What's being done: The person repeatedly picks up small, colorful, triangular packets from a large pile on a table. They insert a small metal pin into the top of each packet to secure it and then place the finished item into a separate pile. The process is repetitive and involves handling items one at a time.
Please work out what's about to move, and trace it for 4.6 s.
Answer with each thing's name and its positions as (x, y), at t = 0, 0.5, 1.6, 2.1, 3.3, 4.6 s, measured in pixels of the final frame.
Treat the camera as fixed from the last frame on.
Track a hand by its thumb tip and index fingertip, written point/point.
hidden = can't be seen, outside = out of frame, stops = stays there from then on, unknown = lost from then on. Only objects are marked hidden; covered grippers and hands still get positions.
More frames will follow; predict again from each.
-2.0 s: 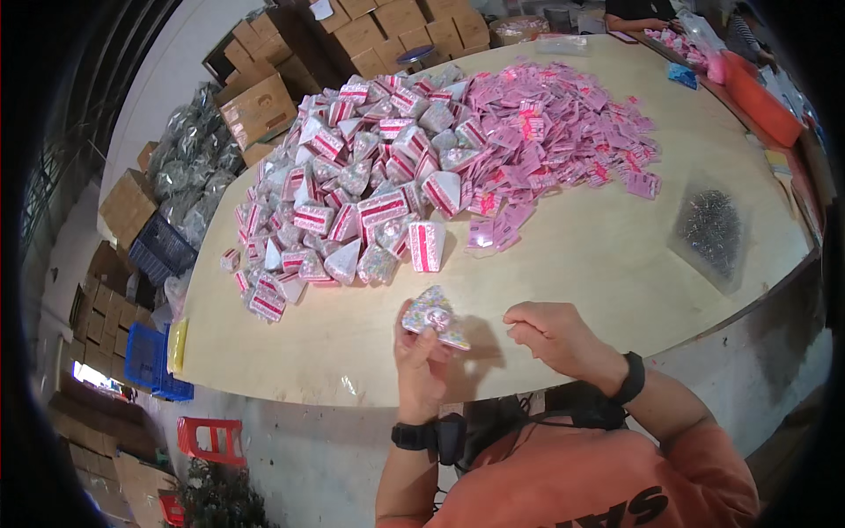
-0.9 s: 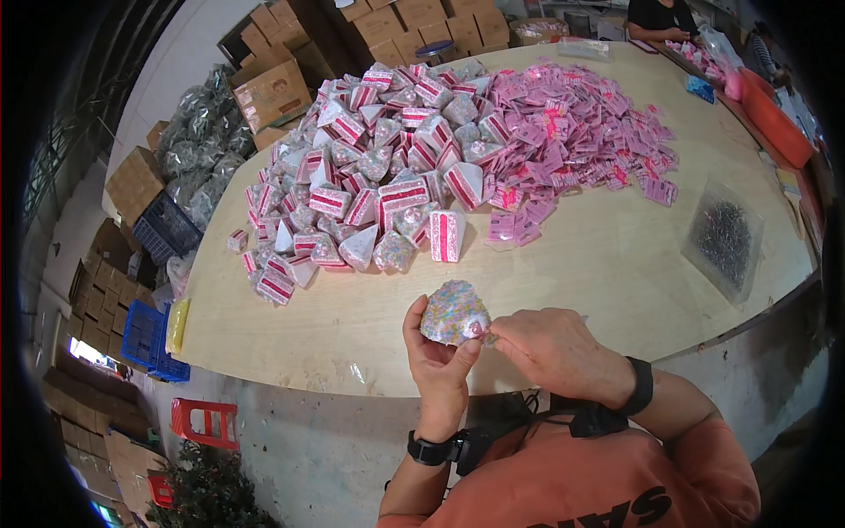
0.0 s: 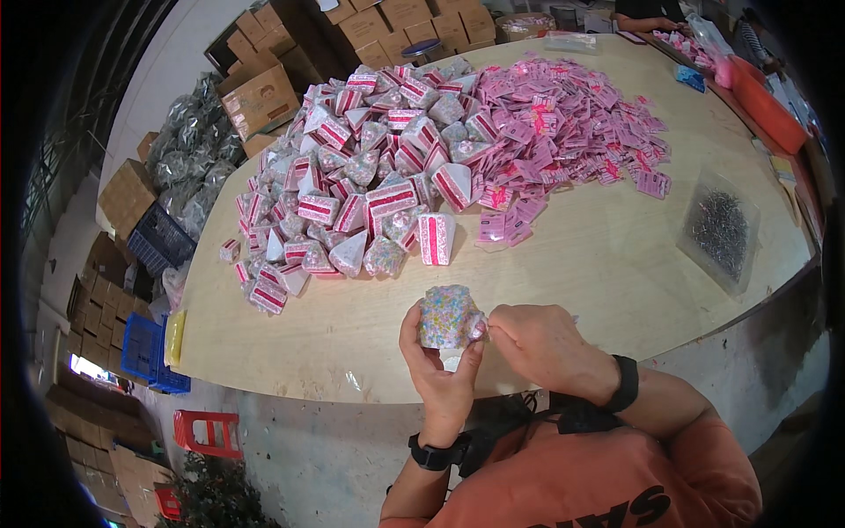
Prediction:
glittery cake-slice ornament: (449, 317) (455, 318) (394, 334) (299, 349) (226, 320) (226, 320)
clear plastic tray of metal pins: (718, 230) (718, 230) (718, 230) (718, 230) (721, 233) (524, 297)
left hand: (481, 343)/(418, 307) (479, 341)/(428, 306) (392, 335)/(376, 324) (283, 346)/(291, 344) (273, 369)/(271, 359) (502, 485)/(507, 484)
right hand: (496, 333)/(500, 327) (490, 329)/(486, 311) (505, 330)/(500, 328) (516, 334)/(513, 336) (713, 275)/(712, 273) (506, 321)/(518, 310)

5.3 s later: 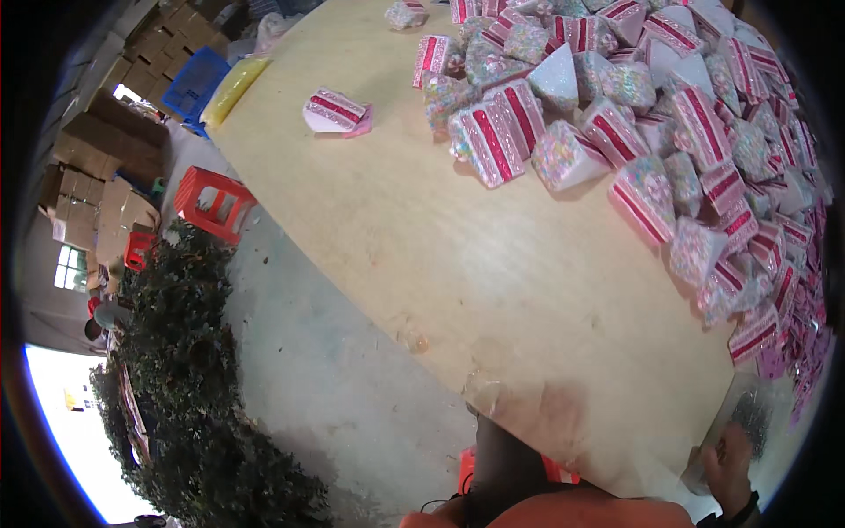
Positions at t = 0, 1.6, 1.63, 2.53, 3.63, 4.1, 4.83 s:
clear plastic tray of metal pins: (742, 425) (738, 441) (738, 440) (705, 400) (683, 407) stops
glittery cake-slice ornament: (405, 15) (405, 15) (405, 15) (405, 15) (503, 66) (511, 72) (481, 73)
red plastic stool: (508, 471) (353, 401) (354, 399) (324, 190) stops
left hand: (468, 489)/(463, 483) (406, 412)/(396, 407) (407, 410)/(397, 404) outside (516, 54)/(502, 47) (519, 48)/(499, 43) (471, 146)/(480, 114)
right hand: (714, 452)/(721, 446) (687, 464)/(697, 455) (689, 461)/(695, 458) (618, 395)/(626, 412) (520, 223)/(516, 182) (566, 241)/(561, 217) (540, 385)/(555, 365)

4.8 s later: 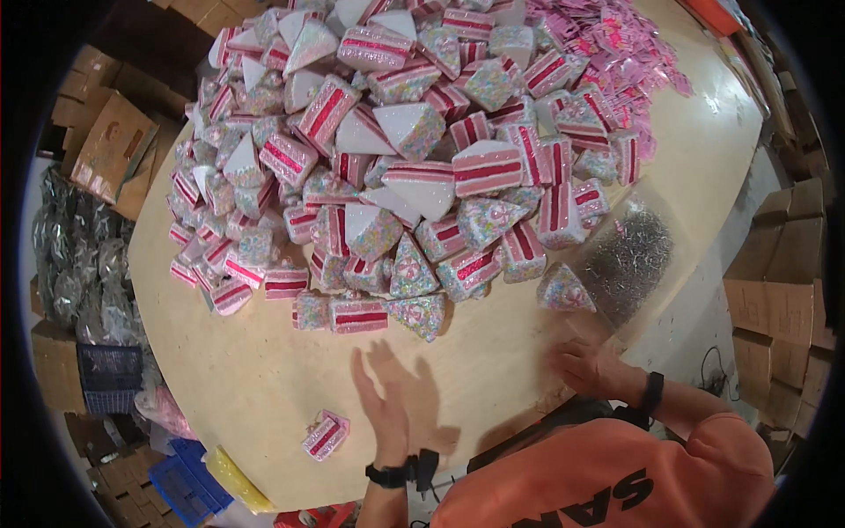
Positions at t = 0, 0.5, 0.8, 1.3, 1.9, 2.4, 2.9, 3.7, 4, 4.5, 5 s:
glittery cake-slice ornament: (565, 290) (565, 290) (565, 290) (565, 290) (565, 290) (565, 290) (564, 278) (463, 383) (458, 396) (441, 395) (452, 385)
left hand: (390, 375)/(358, 350) (456, 414)/(433, 391) (442, 404)/(428, 387) (423, 385)/(415, 370) (433, 397)/(426, 389) (498, 376)/(489, 348) (561, 286)/(550, 249) (466, 375)/(434, 357) (454, 389)/(423, 371) (449, 408)/(408, 391) (449, 419)/(404, 404)
right hand: (561, 371)/(553, 358) (567, 375)/(560, 364) (558, 356)/(562, 354) (552, 341)/(556, 341) (562, 350)/(565, 349) (626, 252)/(623, 242) (616, 260)/(619, 251) (618, 254)/(621, 247) (623, 247)/(624, 241) (681, 164)/(681, 134) (624, 83)/(631, 63)

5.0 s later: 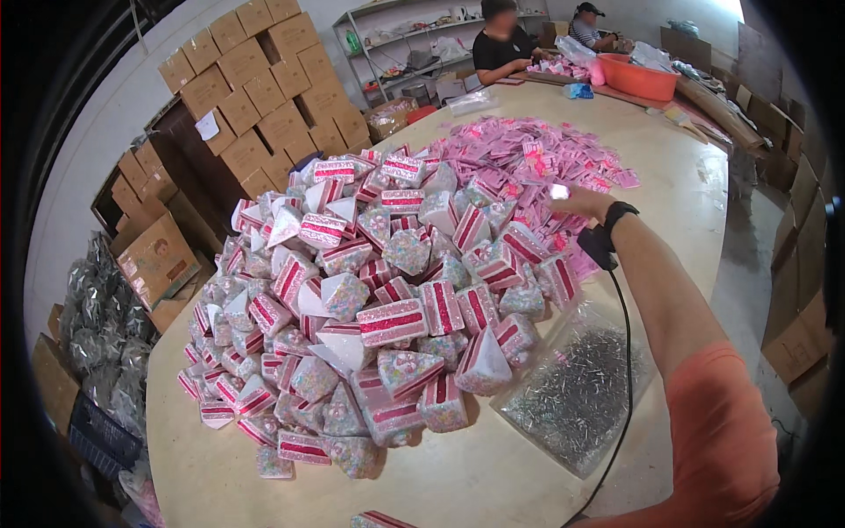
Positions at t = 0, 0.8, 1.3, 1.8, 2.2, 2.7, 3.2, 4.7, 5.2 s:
glittery cake-slice ornament: (380, 521) (380, 521) (380, 521) (380, 521) (401, 525) outside (466, 526) (434, 475) (434, 475)
bunch of pink paper tags: hidden hidden (551, 189) (515, 225) outside outside outside stops
left hand: outside outside outside outside/(359, 527) outside/(373, 515) outside outside/(440, 518) outside/(227, 527) outside
right hand: (547, 209)/(563, 187) (516, 217)/(534, 183) (558, 182)/(563, 165) (502, 180)/(492, 150) (377, 490)/(357, 449) (346, 525)/(330, 485) (488, 507)/(482, 494) (579, 377)/(579, 373) (576, 371)/(571, 364)

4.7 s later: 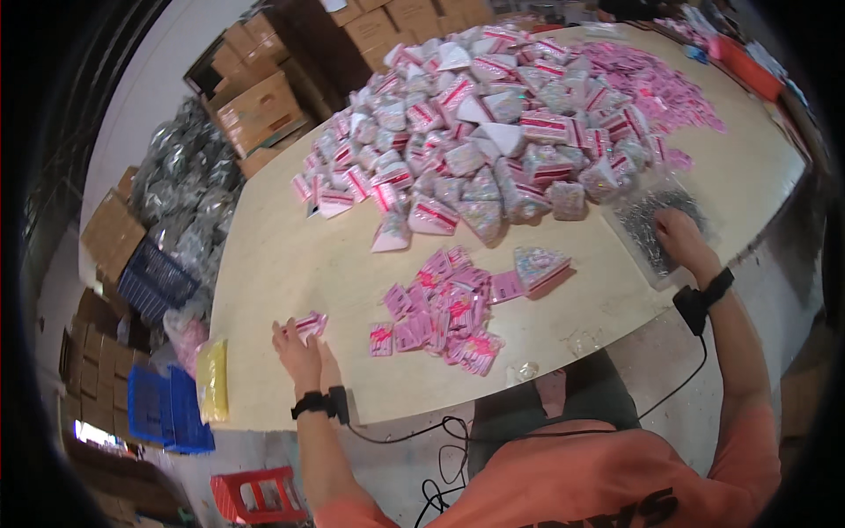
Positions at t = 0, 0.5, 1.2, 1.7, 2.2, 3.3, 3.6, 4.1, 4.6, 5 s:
single pink paper tag: (382, 339) (382, 339) (382, 339) (382, 339) (379, 338) (353, 322) (403, 333) (503, 351) (490, 352) (532, 379)
left hand: (311, 337)/(297, 319) (497, 339)/(494, 316) (541, 278)/(525, 243) (554, 296)/(529, 259) (428, 331)/(419, 313) (363, 337)/(345, 306) (393, 359)/(393, 314) (501, 386)/(502, 317) (510, 367)/(497, 337) (493, 339)/(496, 343)
right hand: (662, 230)/(662, 227) (661, 224)/(658, 216) (670, 209)/(673, 208) (662, 210)/(664, 211) (679, 206)/(682, 206) (677, 185)/(680, 189) (607, 255)/(613, 253) (534, 314)/(542, 309) (520, 316)/(525, 316) (517, 330)/(514, 335)

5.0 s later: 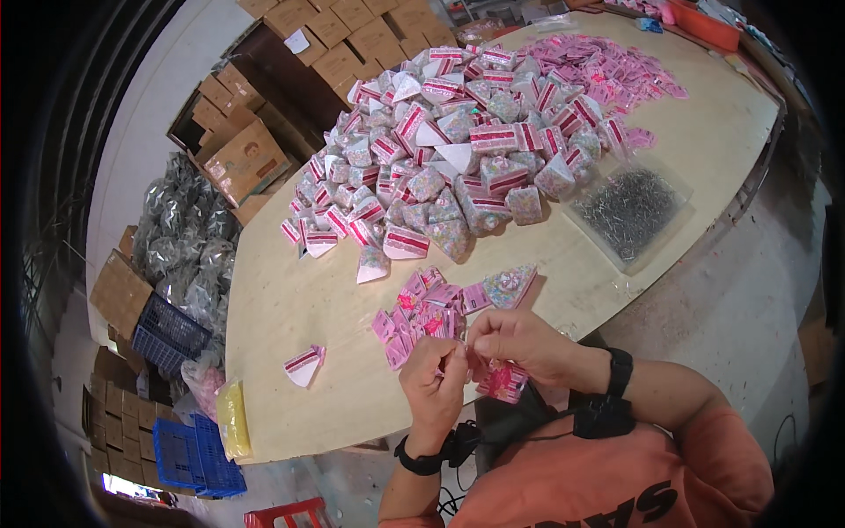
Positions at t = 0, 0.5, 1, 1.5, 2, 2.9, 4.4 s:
glittery cake-slice ornament: (510, 285) (510, 285) (510, 285) (510, 285) (515, 282) (484, 321) (476, 321)
single pink paper tag: (502, 381) (514, 377) (515, 379) hidden hidden hidden (577, 315)
left hand: (456, 349)/(459, 353) (486, 354)/(484, 330) (482, 354)/(474, 362) (502, 345)/(507, 360) (518, 299)/(489, 270) (499, 344)/(469, 307) (495, 346)/(459, 320)
right hand: (474, 338)/(474, 343) (478, 353)/(482, 361) (485, 363)/(486, 356) (517, 364)/(523, 356) (563, 330)/(562, 323) (522, 343)/(516, 327) (510, 352)/(511, 340)

